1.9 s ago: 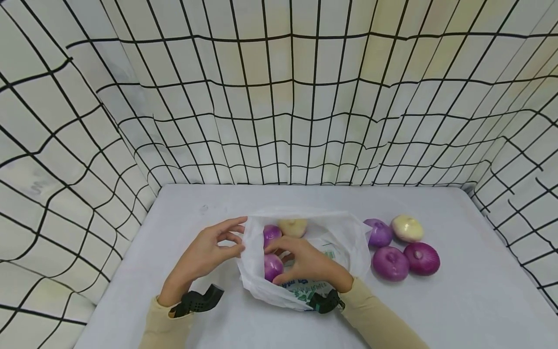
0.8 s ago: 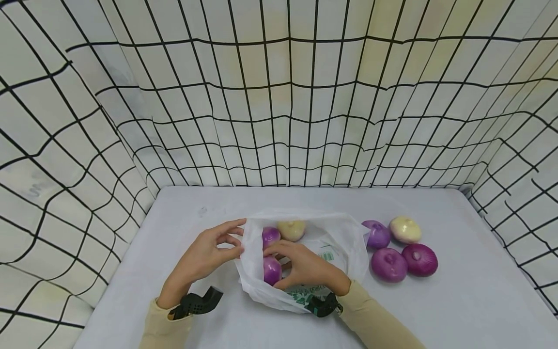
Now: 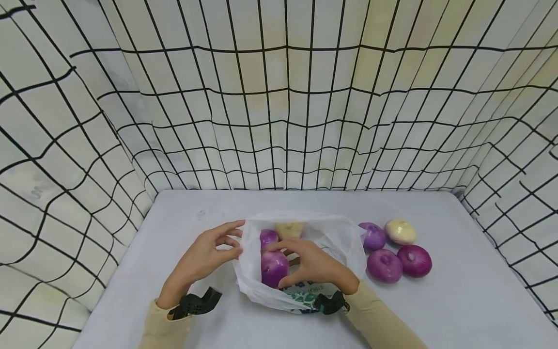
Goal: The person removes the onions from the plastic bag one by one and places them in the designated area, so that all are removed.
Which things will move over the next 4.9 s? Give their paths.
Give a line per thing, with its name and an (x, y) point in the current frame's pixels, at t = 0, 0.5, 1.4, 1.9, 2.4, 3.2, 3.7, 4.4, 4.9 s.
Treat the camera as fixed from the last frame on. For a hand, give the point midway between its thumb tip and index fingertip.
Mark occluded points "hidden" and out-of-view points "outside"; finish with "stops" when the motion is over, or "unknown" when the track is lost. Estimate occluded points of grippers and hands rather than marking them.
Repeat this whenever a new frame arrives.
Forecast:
purple onion: (274, 268) (283, 264) (302, 255) (316, 250) (333, 244) (357, 238) (378, 232) (401, 226) (412, 223)
right hand: (263, 268) (273, 263) (292, 254) (307, 249) (323, 244) (349, 239) (370, 232) (393, 226) (404, 224)

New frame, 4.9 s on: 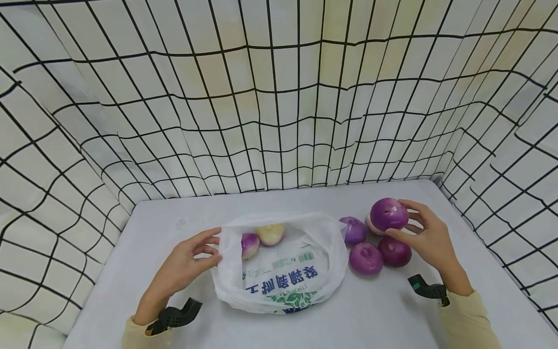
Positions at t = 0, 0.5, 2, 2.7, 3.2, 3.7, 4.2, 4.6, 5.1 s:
purple onion: (389, 215) (403, 211) (413, 219) (412, 222) (411, 222) (410, 223) (406, 227) stops
right hand: (381, 216) (395, 213) (404, 219) (403, 222) (404, 222) (407, 221) (413, 216) (416, 214) (404, 213)

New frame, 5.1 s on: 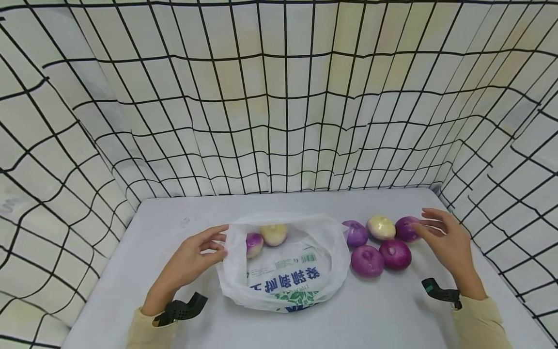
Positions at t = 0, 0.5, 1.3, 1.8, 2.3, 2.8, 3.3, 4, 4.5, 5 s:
right hand: (405, 218) (387, 215) (352, 209) (330, 211) (304, 219) (286, 227) (273, 235) (265, 229) stops

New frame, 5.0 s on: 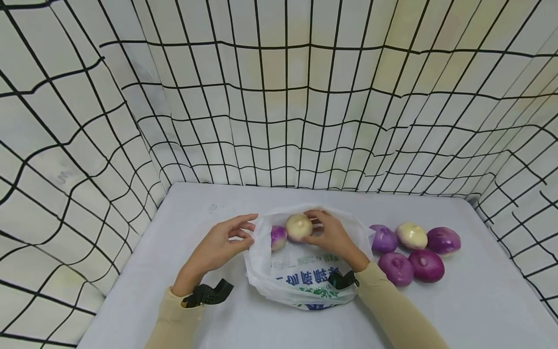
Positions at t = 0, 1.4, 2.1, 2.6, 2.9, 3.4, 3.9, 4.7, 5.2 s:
pale yellow onion: (298, 227) (297, 232) (301, 234) (305, 236) (308, 236) (315, 236) (325, 236) (346, 235) (373, 233)
right hand: (292, 226) (291, 232) (295, 234) (299, 236) (302, 236) (309, 236) (318, 237) (341, 235) (369, 235)

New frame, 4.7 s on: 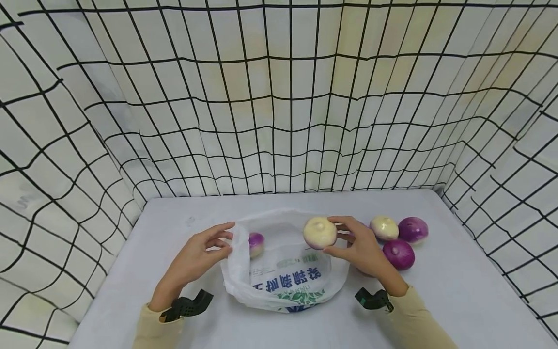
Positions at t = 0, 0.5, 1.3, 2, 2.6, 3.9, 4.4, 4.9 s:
pale yellow onion: (319, 233) (345, 229) (377, 225) (398, 232) (415, 236) (433, 249) (429, 252) (424, 251)
right hand: (315, 234) (341, 231) (371, 229) (391, 235) (409, 239) (425, 251) (421, 256) (415, 254)

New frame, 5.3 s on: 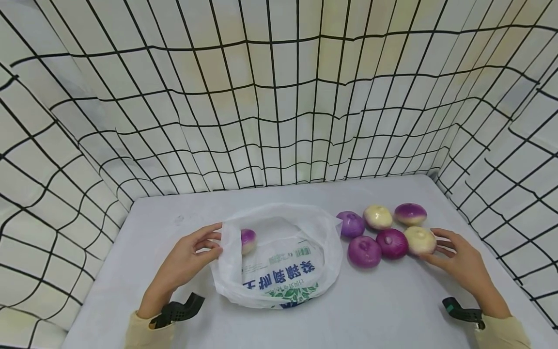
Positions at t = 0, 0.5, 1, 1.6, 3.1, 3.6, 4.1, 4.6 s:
right hand: (412, 242) (419, 238) (402, 230) (371, 223) (301, 224) (281, 230) (263, 240) (250, 244)

